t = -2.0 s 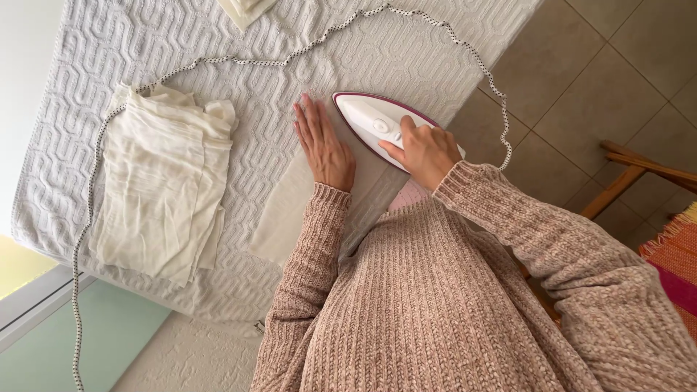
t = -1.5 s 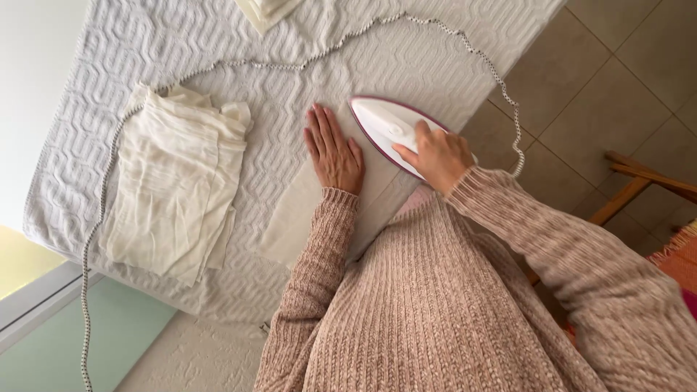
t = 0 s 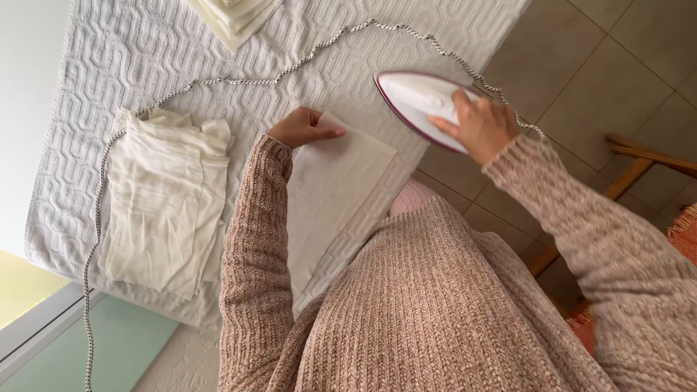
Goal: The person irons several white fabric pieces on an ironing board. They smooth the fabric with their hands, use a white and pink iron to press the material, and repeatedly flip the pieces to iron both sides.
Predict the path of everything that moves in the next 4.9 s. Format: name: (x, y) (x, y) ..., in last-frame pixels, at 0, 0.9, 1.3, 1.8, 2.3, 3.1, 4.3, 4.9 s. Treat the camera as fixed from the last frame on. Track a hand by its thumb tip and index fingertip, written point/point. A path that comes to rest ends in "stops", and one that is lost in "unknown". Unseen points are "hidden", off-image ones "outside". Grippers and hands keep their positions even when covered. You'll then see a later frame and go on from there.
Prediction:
white and pink iron: (438, 109) (389, 78) (389, 78) (389, 78) (389, 78) (389, 78) (381, 128) (393, 138)
white fabric piece: (325, 201) (210, 181) (255, 151) (271, 113) (301, 116) (295, 130) (286, 139) (291, 131)
left hand: (336, 135)/(332, 135) (50, 156)/(65, 139) (149, 141)/(133, 129) (385, 146)/(370, 134) (369, 173)/(371, 167) (371, 161)/(369, 155) (364, 166)/(374, 146) (367, 172)/(360, 171)
right hand: (433, 115)/(457, 99) (340, 213)/(313, 187) (357, 170)/(357, 161) (392, 128)/(383, 118) (403, 113)/(398, 118) (395, 131)/(396, 124) (430, 98)/(435, 60) (428, 132)/(435, 103)

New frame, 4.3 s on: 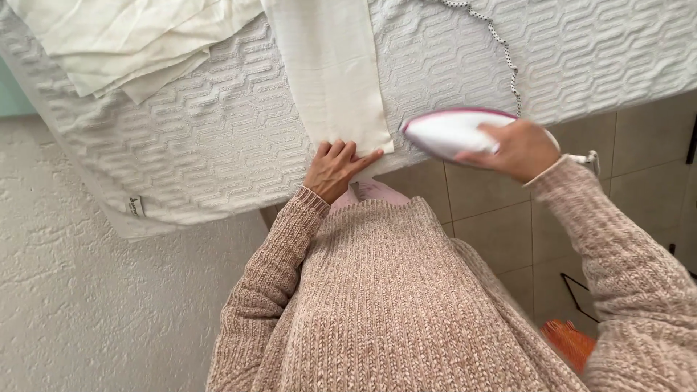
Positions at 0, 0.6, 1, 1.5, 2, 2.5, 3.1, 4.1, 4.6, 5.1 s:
white and pink iron: (474, 135) (448, 151) (439, 153) (423, 153) (422, 152) (403, 154) (396, 150) (479, 74) (494, 60) (498, 11)
white fabric piece: (332, 65) (335, 64) (342, 68) (348, 64) (346, 61) (351, 58) (351, 58) (351, 58) outside outside
left hand: (357, 154)/(381, 146) (345, 161)/(341, 155) (335, 158)/(328, 162) (332, 159)/(325, 162) (332, 158)/(324, 162) (299, 162)/(291, 137) (297, 168)/(298, 146) (307, 66)/(320, 55) outside outside
right hand: (462, 153)/(484, 132) (427, 174)/(446, 160) (418, 177)/(439, 161) (403, 180)/(422, 163) (401, 177)/(421, 162) (384, 181)/(402, 166) (376, 180)/(395, 164) (485, 66)/(509, 60) (518, 17)/outside outside

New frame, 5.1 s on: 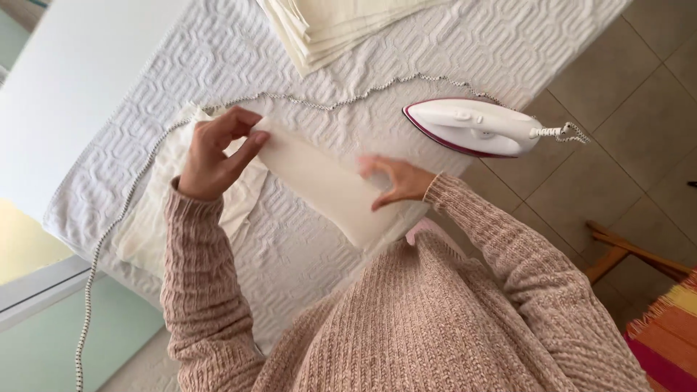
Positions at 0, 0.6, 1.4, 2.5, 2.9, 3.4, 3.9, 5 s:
white fabric piece: (329, 183) outside outside outside stops
white fabric piece: (156, 212) (156, 212) (156, 212) (156, 212) (170, 200) (173, 203) (199, 172) (360, 224)
left hand: (268, 135)/(264, 124) outside outside (270, 35)/(252, 9) (219, 161)/(196, 144) (203, 180)/(180, 166) (109, 258)/(106, 241) (326, 302)/(308, 305)
right hand: (373, 213)/(366, 174) outside outside outside (268, 115)/(255, 89) (207, 142)/(200, 141) (211, 92)/(209, 92) (430, 184)/(422, 162)

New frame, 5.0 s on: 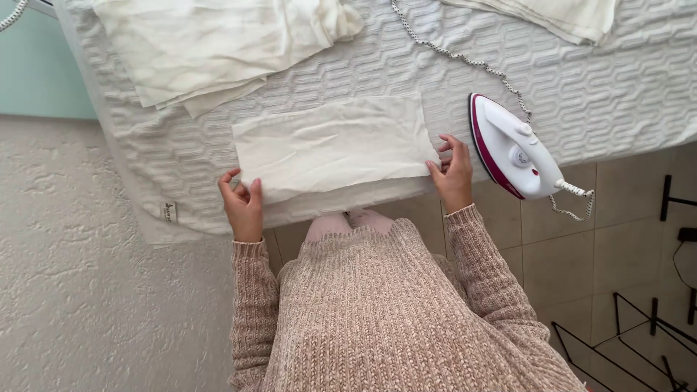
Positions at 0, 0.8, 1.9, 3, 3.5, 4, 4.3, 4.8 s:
white and pink iron: (513, 149) (513, 149) (514, 153) (407, 138) (382, 144) (365, 157) (338, 152) (315, 163)
white fabric piece: (335, 146) (338, 154) (337, 151) (310, 127) (321, 110) (314, 104) (338, 95) (306, 86)
left hand: (255, 181)/(234, 170) (261, 129)/(241, 121) (384, 157)/(387, 129) (372, 127)/(371, 97) (333, 126)/(333, 95) (310, 124)/(303, 93) (253, 109)/(235, 87) (263, 107)/(246, 104)
right hand: (430, 160)/(444, 134) (410, 116)/(416, 96) (524, 161)/(544, 149) (403, 126)/(412, 139) (373, 130)/(387, 139) (348, 142)/(364, 151) (320, 144)/(340, 149) (294, 152)/(315, 153)

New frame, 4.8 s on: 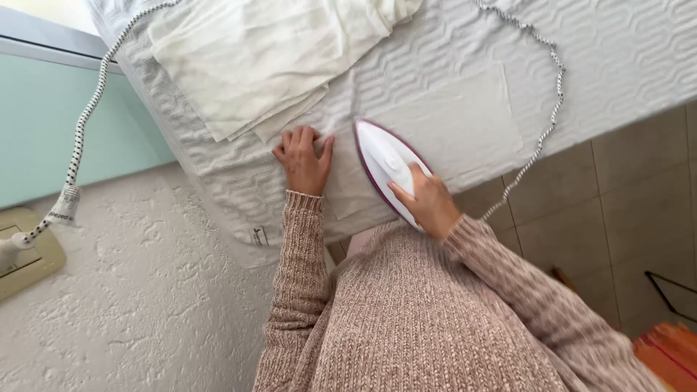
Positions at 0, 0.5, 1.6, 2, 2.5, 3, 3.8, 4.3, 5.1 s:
white and pink iron: (393, 174) (356, 177) (309, 164) (349, 173) (397, 162) (431, 140) (502, 112) (568, 85) (579, 38)
white fabric piece: (427, 139) (427, 139) (427, 139) (427, 139) (437, 119) (473, 100) (470, 133) (488, 107) (472, 68)
left hand: (337, 138)/(321, 139) (272, 139)/(277, 128) (254, 171)/(244, 128) (305, 154)/(294, 123) (359, 151)/(352, 121) (385, 139)/(381, 106) (408, 140)/(402, 108) (439, 122)/(431, 75) (437, 59)/(444, 52)
right hand: (384, 183)/(402, 176) (348, 192)/(367, 185) (297, 171)/(319, 166) (340, 175)/(363, 178) (394, 169)/(409, 173) (424, 145)/(440, 152) (493, 114)/(500, 118) (558, 97)/(570, 95) (433, 90)/(451, 71)

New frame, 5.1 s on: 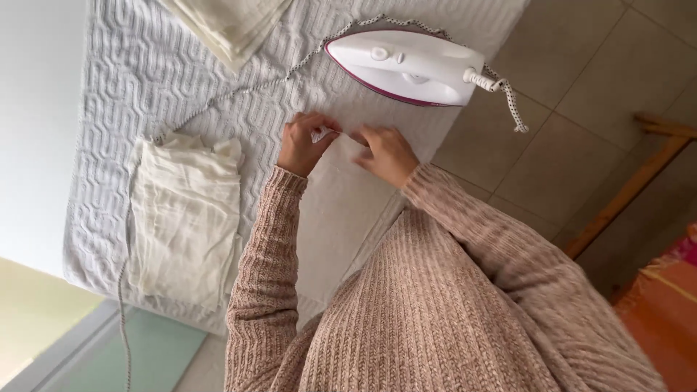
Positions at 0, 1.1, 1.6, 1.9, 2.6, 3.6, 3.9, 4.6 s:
white and pink iron: (406, 68) (406, 68) (406, 68) (385, 71) (455, 177) (420, 158) (402, 151) (392, 135)
white fabric piece: (335, 212) (343, 214) (319, 212) (318, 216) (312, 214) stops
left hand: (339, 136)/(338, 131) (322, 135)/(331, 134) (387, 161)/(325, 129) (393, 163)/(325, 133) (387, 156)/(322, 125) (338, 147)/(324, 120) (337, 147)/(325, 120) (334, 154)/(317, 131)
right hand: (356, 159)/(354, 137) (403, 166)/(400, 168) (406, 160)/(403, 158) (384, 74)/(401, 48) (455, 192)/(467, 174) (416, 171)/(430, 161) (398, 164)/(413, 154) (383, 151)/(405, 137)

